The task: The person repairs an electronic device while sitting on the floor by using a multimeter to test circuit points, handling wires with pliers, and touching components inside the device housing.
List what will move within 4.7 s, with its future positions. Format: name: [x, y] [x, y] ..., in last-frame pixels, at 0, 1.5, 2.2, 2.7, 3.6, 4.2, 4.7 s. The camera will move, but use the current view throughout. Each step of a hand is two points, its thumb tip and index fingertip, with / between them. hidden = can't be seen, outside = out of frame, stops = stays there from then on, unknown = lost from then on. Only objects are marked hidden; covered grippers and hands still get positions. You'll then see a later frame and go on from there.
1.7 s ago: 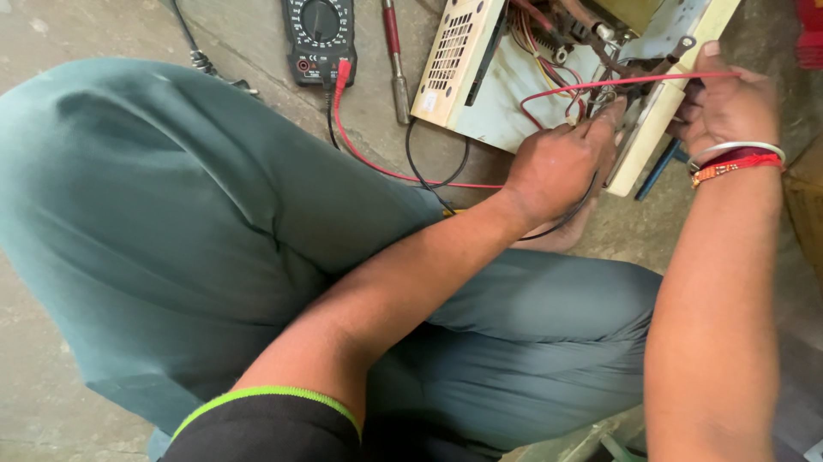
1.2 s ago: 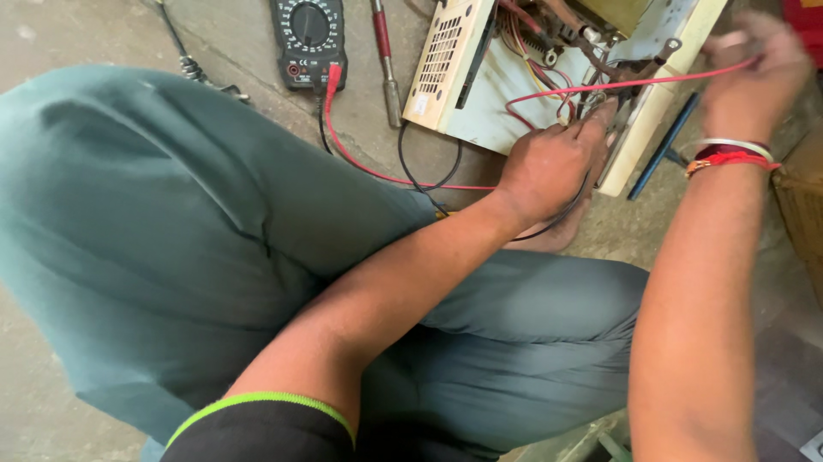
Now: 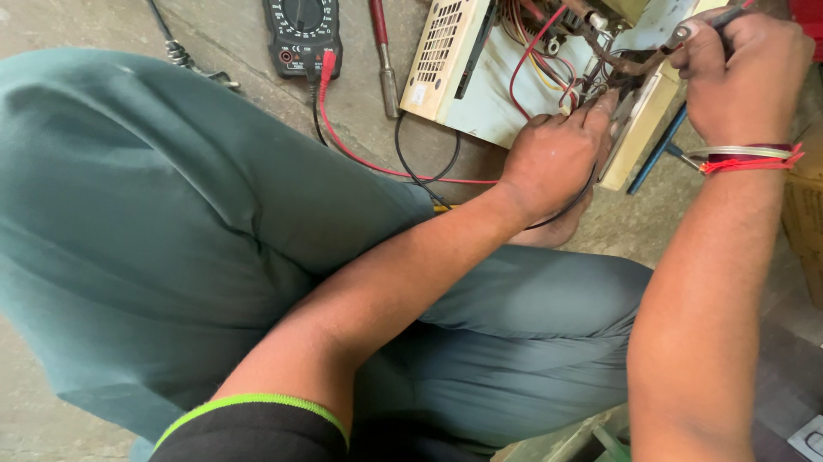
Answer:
red multimeter probe: [705, 26] [695, 32] [695, 31] [697, 31] [691, 39] [691, 37] [705, 46]
left hand: [596, 138]/[606, 92] [594, 138]/[605, 89] [593, 136]/[602, 88] [594, 137]/[604, 88] [591, 142]/[598, 92] [594, 136]/[600, 88] [588, 152]/[606, 109]
right hand: [703, 39]/[688, 51] [693, 37]/[680, 55] [696, 35]/[681, 49] [698, 34]/[684, 49] [691, 40]/[678, 59] [689, 31]/[678, 54] [729, 27]/[719, 33]

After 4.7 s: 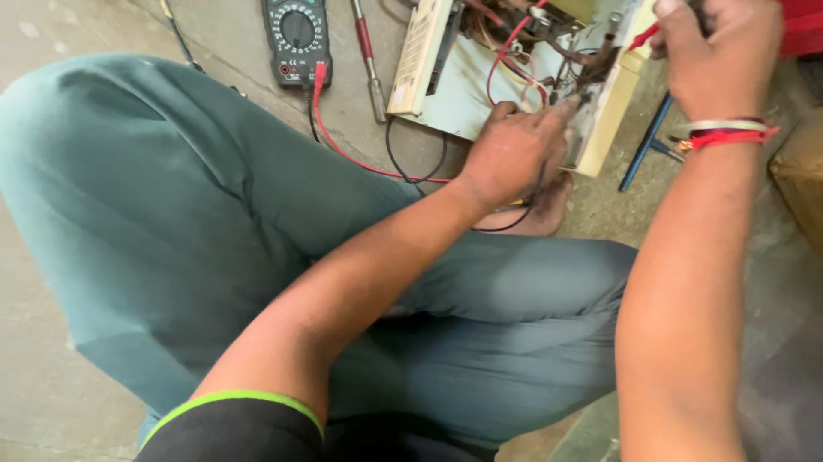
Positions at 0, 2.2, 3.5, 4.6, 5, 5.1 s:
red multimeter probe: [653, 31] hidden [588, 197] [547, 182] [558, 177] [547, 185]
black multimeter probe: [575, 115] [530, 157] [515, 148] [496, 144] [484, 145] [485, 119]
wire bundle with white connector: hidden [545, 175] [524, 170] [523, 160] [517, 151] [528, 125]
left hand: [561, 140]/[572, 99] [544, 187]/[531, 174] [520, 168]/[517, 181] [501, 178]/[500, 158] [497, 162]/[484, 157] [504, 137]/[492, 131]
right hand: [671, 10]/[663, 18] [761, 186]/[740, 177] [567, 197]/[569, 202] [537, 190]/[547, 152] [548, 182]/[550, 177] [541, 189]/[544, 177]

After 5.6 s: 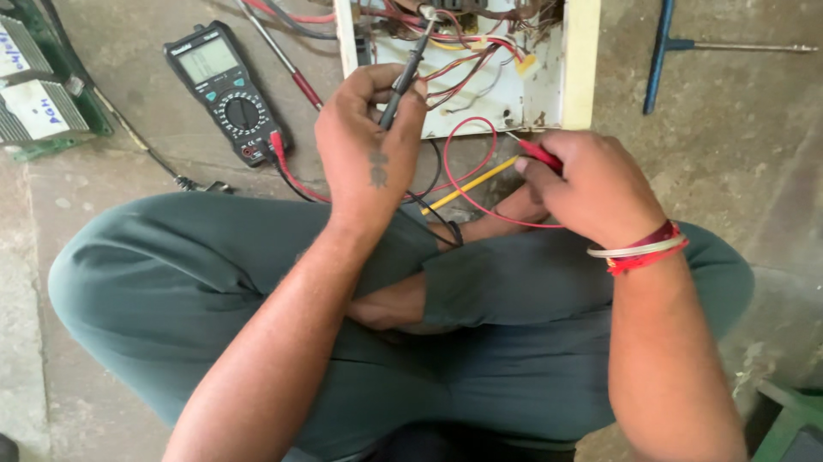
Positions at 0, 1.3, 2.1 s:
red multimeter probe: [541, 155] [529, 90] [546, 72]
black multimeter probe: [404, 80] [432, 76] [424, 79]
wire bundle with white connector: [453, 82] [477, 97] [477, 101]
left hand: [416, 84]/[403, 77] [442, 120]/[410, 117] [445, 129]/[405, 125]
right hand: [522, 164]/[535, 166] [518, 115]/[510, 71] [519, 96]/[535, 40]

